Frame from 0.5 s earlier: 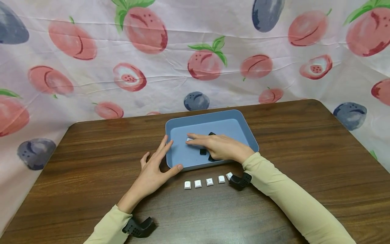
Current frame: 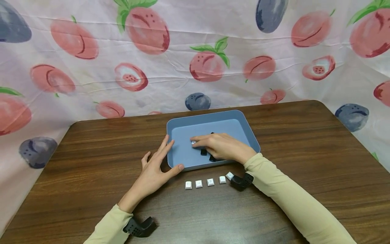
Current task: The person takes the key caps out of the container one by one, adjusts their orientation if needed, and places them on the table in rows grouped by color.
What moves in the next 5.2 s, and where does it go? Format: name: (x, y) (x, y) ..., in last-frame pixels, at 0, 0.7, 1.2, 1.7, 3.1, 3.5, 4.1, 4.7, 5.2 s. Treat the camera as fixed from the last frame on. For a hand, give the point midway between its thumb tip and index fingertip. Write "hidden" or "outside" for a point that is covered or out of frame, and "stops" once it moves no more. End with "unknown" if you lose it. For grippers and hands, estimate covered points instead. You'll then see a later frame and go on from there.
white keycap: (194, 142) (207, 145) (214, 144) (227, 143) (242, 176) stops
right hand: (192, 146) (197, 145) (206, 143) (219, 145) (231, 176) (222, 176) (221, 177) (220, 165) (219, 155)

